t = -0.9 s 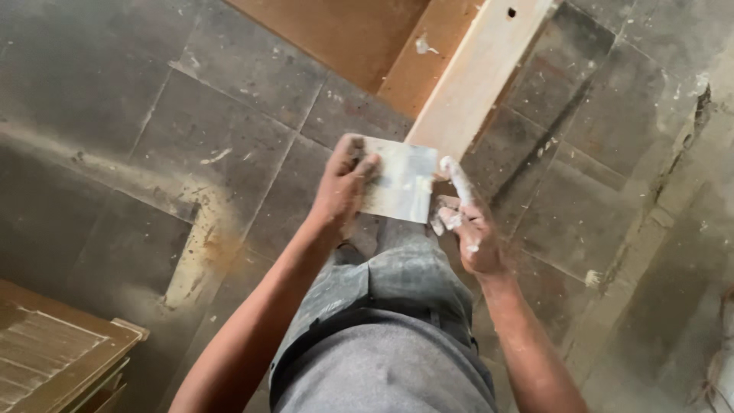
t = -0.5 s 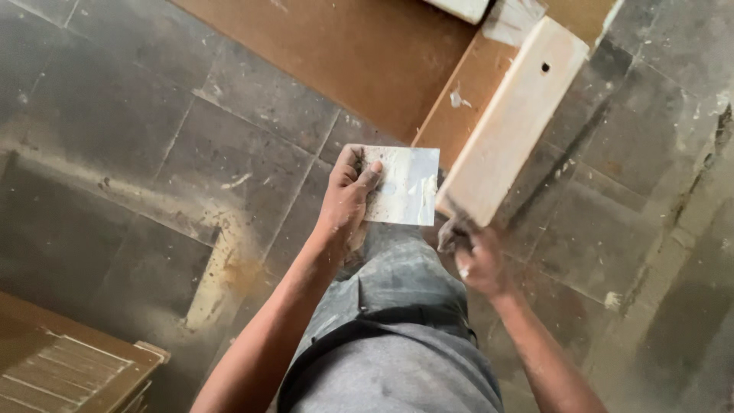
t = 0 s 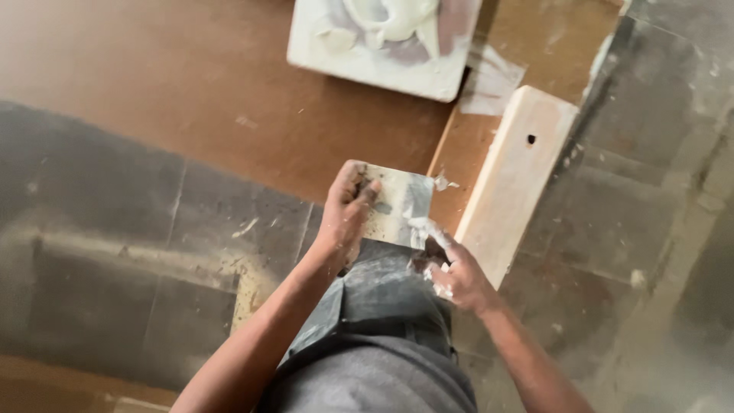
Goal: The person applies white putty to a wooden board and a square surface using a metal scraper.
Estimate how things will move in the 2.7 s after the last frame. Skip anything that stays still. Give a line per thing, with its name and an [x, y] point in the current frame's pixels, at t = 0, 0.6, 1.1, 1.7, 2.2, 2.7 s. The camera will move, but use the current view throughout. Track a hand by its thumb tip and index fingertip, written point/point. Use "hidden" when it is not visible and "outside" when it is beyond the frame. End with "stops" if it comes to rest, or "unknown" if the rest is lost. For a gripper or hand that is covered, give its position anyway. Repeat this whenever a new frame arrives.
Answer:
square metal putty scraper: [393, 205] [409, 115] [398, 94] [399, 92] [408, 118] [423, 85]
left hand: [383, 184]/[382, 182] [387, 98]/[387, 94] [379, 76]/[377, 74] [384, 72]/[383, 69] [393, 92]/[394, 91] [407, 72]/[412, 64]
right hand: [432, 270]/[418, 225] [518, 80]/[517, 76] [525, 133]/[522, 126] [517, 126]/[516, 111] [477, 224]/[486, 193] [425, 190]/[421, 168]

